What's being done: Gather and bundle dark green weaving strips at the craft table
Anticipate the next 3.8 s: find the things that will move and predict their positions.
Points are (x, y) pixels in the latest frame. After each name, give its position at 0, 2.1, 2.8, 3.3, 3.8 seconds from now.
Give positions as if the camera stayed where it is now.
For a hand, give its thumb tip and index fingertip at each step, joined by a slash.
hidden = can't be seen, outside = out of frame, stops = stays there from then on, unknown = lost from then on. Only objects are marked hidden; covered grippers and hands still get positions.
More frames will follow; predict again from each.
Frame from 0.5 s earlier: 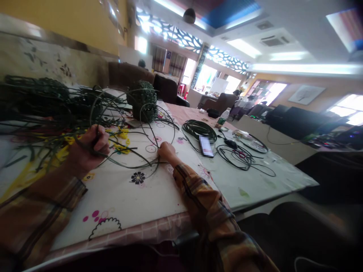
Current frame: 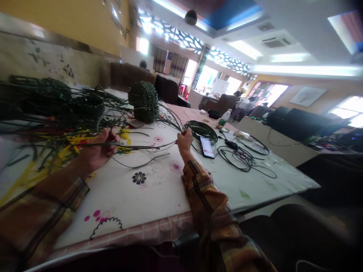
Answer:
long dark green strips: (149, 147) (180, 129) (176, 131) stops
bundle of dark green strips: (139, 165) (139, 169) (131, 163) (141, 142) (161, 137)
left hand: (110, 130)/(113, 135) (118, 145)/(116, 146) (112, 132)/(114, 139) (92, 144)/(91, 144) (119, 142)/(121, 144)
right hand: (180, 134)/(181, 131) (199, 131)/(204, 126) (126, 161)/(127, 154) (145, 148)/(146, 155) (154, 139)/(153, 142)

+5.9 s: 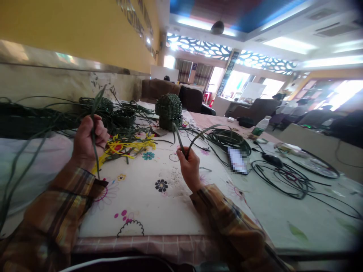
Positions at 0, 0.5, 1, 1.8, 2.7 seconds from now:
bundle of dark green strips: (185, 151) (185, 150) (186, 149) (181, 153) (156, 166)
left hand: (97, 117)/(103, 123) (171, 171)/(172, 173) (166, 166)/(165, 167) (144, 139)/(145, 138) (143, 143)/(144, 144)
right hand: (178, 151)/(179, 153) (182, 146)/(177, 151) (184, 146)/(183, 150) (173, 152)/(174, 158) (152, 177)/(158, 181)

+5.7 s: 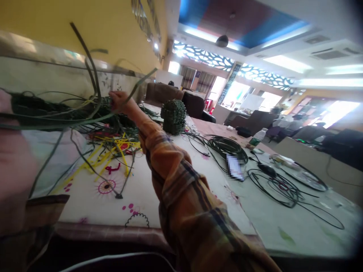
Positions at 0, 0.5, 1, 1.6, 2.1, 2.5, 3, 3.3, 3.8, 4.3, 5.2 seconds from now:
bundle of dark green strips: hidden hidden (177, 154) (134, 140) (172, 154) (180, 167) (194, 163) (195, 163) (195, 164) (192, 167) (194, 165)
right hand: (121, 91)/(118, 102) (164, 133)/(149, 132) (188, 152)/(184, 157) (209, 148)/(208, 150) (186, 150)/(180, 150) (199, 148)/(195, 158) (212, 149)/(206, 157) (214, 150)/(208, 157) (213, 148)/(206, 157) (205, 148)/(201, 156) (207, 146)/(204, 149)

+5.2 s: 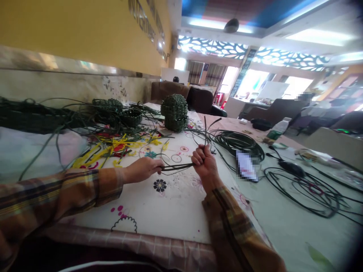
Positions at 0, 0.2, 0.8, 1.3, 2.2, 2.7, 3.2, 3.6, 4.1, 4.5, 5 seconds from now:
bundle of dark green strips: (190, 164) (191, 165) (193, 164) (191, 164) (190, 164) (186, 162) (184, 161) (182, 160) (186, 158) (204, 152) (202, 152)
bunch of curled dark green strips: hidden hidden hidden (113, 108) (136, 115) (170, 147) (167, 149) (165, 147) (165, 146) (164, 142) (160, 140)
left hand: (162, 168)/(163, 172) (144, 163)/(146, 165) (114, 134)/(108, 133) (108, 106)/(106, 109) (142, 106)/(142, 106) (176, 157)/(173, 155) (172, 160)/(173, 160) (170, 157)/(169, 157) (168, 157)/(169, 157) (158, 149)/(158, 146) (153, 142)/(153, 144)
right hand: (205, 142)/(201, 146) (206, 141)/(204, 152) (205, 141)/(206, 152) (205, 142)/(204, 152) (201, 142)/(200, 150) (185, 147)/(181, 146) (182, 148)/(178, 150) (188, 145)/(176, 144) (185, 147)/(183, 153) (210, 138)/(205, 153) (209, 139)/(204, 161)

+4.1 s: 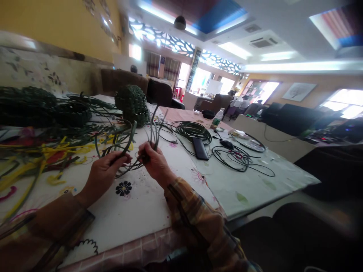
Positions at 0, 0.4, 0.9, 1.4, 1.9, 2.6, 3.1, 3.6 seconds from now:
bundle of dark green strips: (147, 153) (164, 145) (163, 145) (166, 143) (168, 143) (147, 148) (155, 146) (172, 140)
bunch of curled dark green strips: (122, 145) (120, 140) (114, 139) (92, 143) (66, 135) hidden hidden hidden
left hand: (128, 157)/(129, 156) (113, 151)/(113, 147) (104, 143)/(105, 146) (66, 127)/(66, 130) (19, 123)/(27, 123) (134, 165)/(137, 163) (122, 166)/(120, 169) unknown
right hand: (145, 142)/(144, 149) (168, 130)/(166, 145) (167, 132)/(166, 153) (176, 131)/(167, 150) (178, 131)/(168, 147) (133, 151)/(132, 155) (158, 135)/(156, 151) (174, 128)/(169, 144)

